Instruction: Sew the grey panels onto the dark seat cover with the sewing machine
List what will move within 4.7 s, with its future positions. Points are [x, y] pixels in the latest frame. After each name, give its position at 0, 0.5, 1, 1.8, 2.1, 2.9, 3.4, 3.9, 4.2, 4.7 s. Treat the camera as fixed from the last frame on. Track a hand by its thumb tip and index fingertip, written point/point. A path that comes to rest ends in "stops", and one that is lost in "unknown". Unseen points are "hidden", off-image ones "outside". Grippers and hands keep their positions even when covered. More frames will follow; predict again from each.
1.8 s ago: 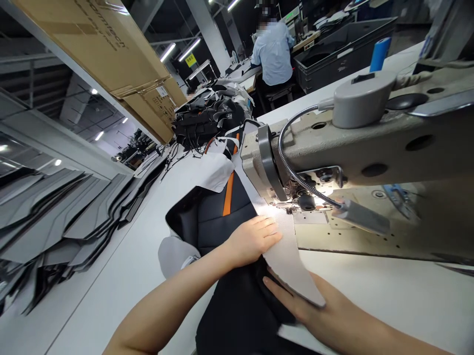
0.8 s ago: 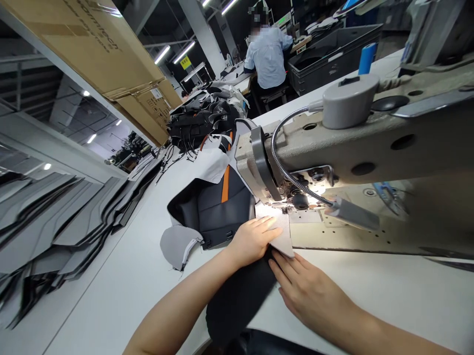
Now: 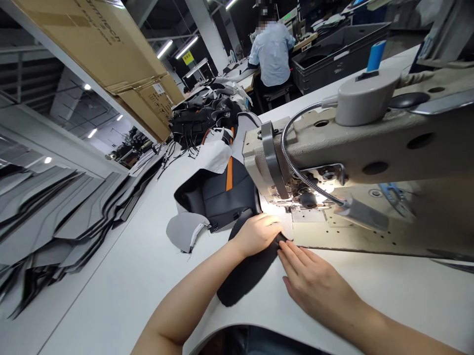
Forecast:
dark seat cover with grey panels and orange stripe: [226, 200] [226, 188] [226, 189] [225, 189] [213, 226] [202, 270] [203, 261] [212, 257] [212, 261] [217, 264]
left hand: [277, 229]/[281, 233] [278, 209]/[279, 213] [281, 208]/[283, 209] [249, 194]/[246, 195] [211, 240]/[209, 244] [248, 251]/[260, 268] [262, 278]/[252, 293] [271, 232]/[277, 223] [277, 235]/[283, 232] [285, 227]/[286, 224]
right hand: [284, 274]/[278, 250] [286, 267]/[278, 248] [285, 268]/[278, 250] [289, 277]/[272, 275] [288, 288]/[275, 286] [273, 255]/[260, 233] [282, 255]/[266, 248] [289, 243]/[276, 241] [296, 248]/[282, 246] [306, 240]/[288, 236]

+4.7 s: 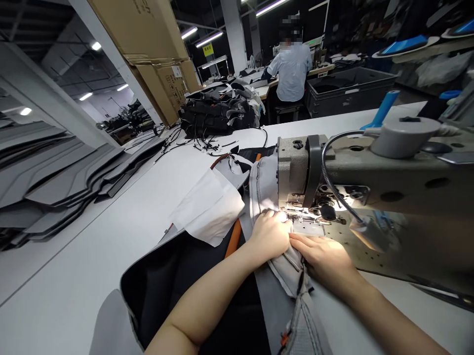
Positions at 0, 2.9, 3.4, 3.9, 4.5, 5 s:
dark seat cover with grey panels and orange stripe: [215, 256] hidden [216, 250] [221, 261] [227, 262] [221, 271]
long pale grey fabric strip: hidden hidden hidden [315, 296] [302, 298] [311, 298]

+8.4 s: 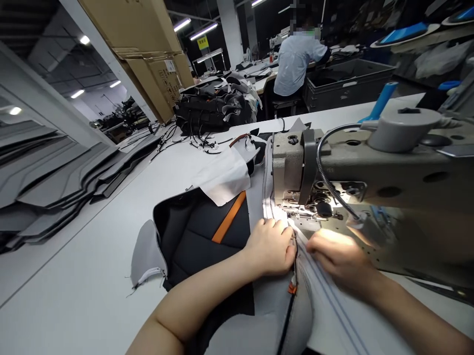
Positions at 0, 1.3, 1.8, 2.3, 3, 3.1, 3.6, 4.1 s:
dark seat cover with grey panels and orange stripe: [222, 235] [226, 221] [227, 225] [220, 227] [225, 216] [226, 215] [224, 219] [226, 219]
long pale grey fabric strip: [330, 296] [305, 315] [305, 315] [305, 315] [318, 311] [321, 308] [309, 300] [305, 297]
left hand: [295, 246]/[288, 239] [290, 308]/[282, 235] [249, 266]/[272, 253] [242, 282]/[261, 282] [286, 288]/[274, 281] [292, 282]/[285, 247] [308, 280]/[287, 240] [308, 263]/[286, 230]

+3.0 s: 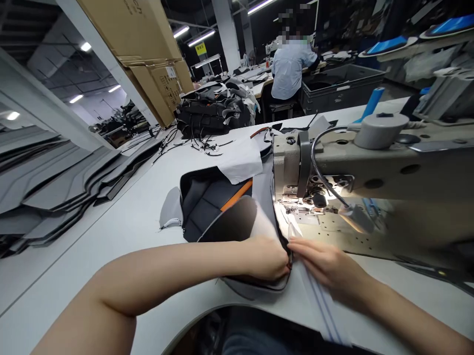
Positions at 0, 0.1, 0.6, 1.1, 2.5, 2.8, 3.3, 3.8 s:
dark seat cover with grey panels and orange stripe: [230, 212] [230, 211] [228, 216] [230, 216] [227, 225] [226, 224] [227, 222] [227, 217]
long pale grey fabric strip: [318, 296] [321, 293] [310, 289] [307, 287] [303, 303] [310, 296] [313, 291] [308, 283]
left hand: [289, 274]/[277, 270] [294, 270]/[287, 239] [309, 266]/[288, 233] [308, 252]/[287, 224] [288, 304]/[271, 298] [287, 271]/[288, 237] [283, 268]/[286, 237] [285, 255]/[285, 225]
right hand: [306, 255]/[290, 247] [314, 238]/[300, 230] [296, 228]/[289, 224] [302, 230]/[290, 219] [287, 245]/[282, 251] [306, 249]/[317, 258] [297, 225]/[303, 238] [296, 230]/[286, 220]

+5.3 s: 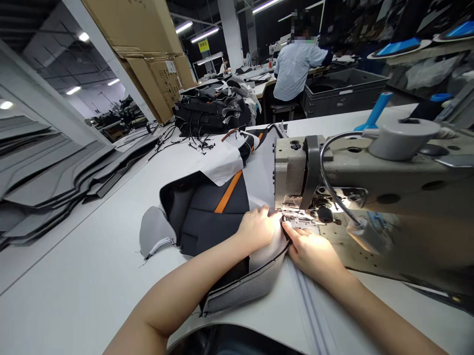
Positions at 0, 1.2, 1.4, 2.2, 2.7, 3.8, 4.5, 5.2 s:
dark seat cover with grey panels and orange stripe: [221, 219] [221, 219] [221, 217] [221, 215] [223, 211] [222, 215] [228, 206] [230, 197]
long pale grey fabric strip: [311, 306] [308, 303] [309, 301] [310, 299] [321, 307] [317, 314] [318, 302] [321, 298]
left hand: [274, 224]/[277, 216] [281, 269]/[284, 244] [281, 264]/[285, 240] [281, 263]/[285, 239] [281, 285]/[282, 245] [282, 277]/[285, 258] [290, 269]/[289, 247] [274, 247]/[278, 245]
right hand: [294, 243]/[284, 224] [294, 241]/[288, 234] [293, 242]/[287, 230] [291, 238]/[288, 239] [295, 238]/[287, 227] [296, 243]/[287, 237] stops

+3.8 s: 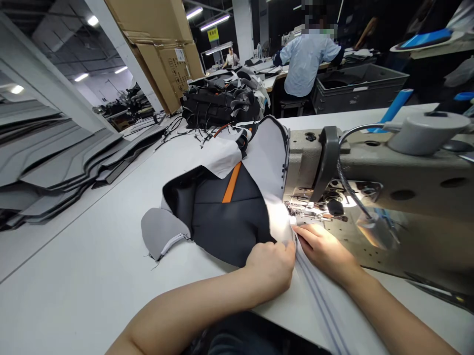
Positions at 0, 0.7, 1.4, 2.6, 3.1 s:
dark seat cover with grey panels and orange stripe: [228, 205] [234, 197] [236, 188] [239, 181] [236, 181]
long pale grey fabric strip: [320, 299] [321, 289] [324, 285] [343, 310] [343, 310]
left hand: [284, 266]/[288, 249] [293, 260]/[293, 239] [278, 238]/[281, 237] [279, 223]/[283, 217] [279, 225]/[280, 223]
right hand: [300, 235]/[291, 230] [300, 236]/[292, 230] [300, 236]/[290, 229] [330, 248]/[316, 236] unknown

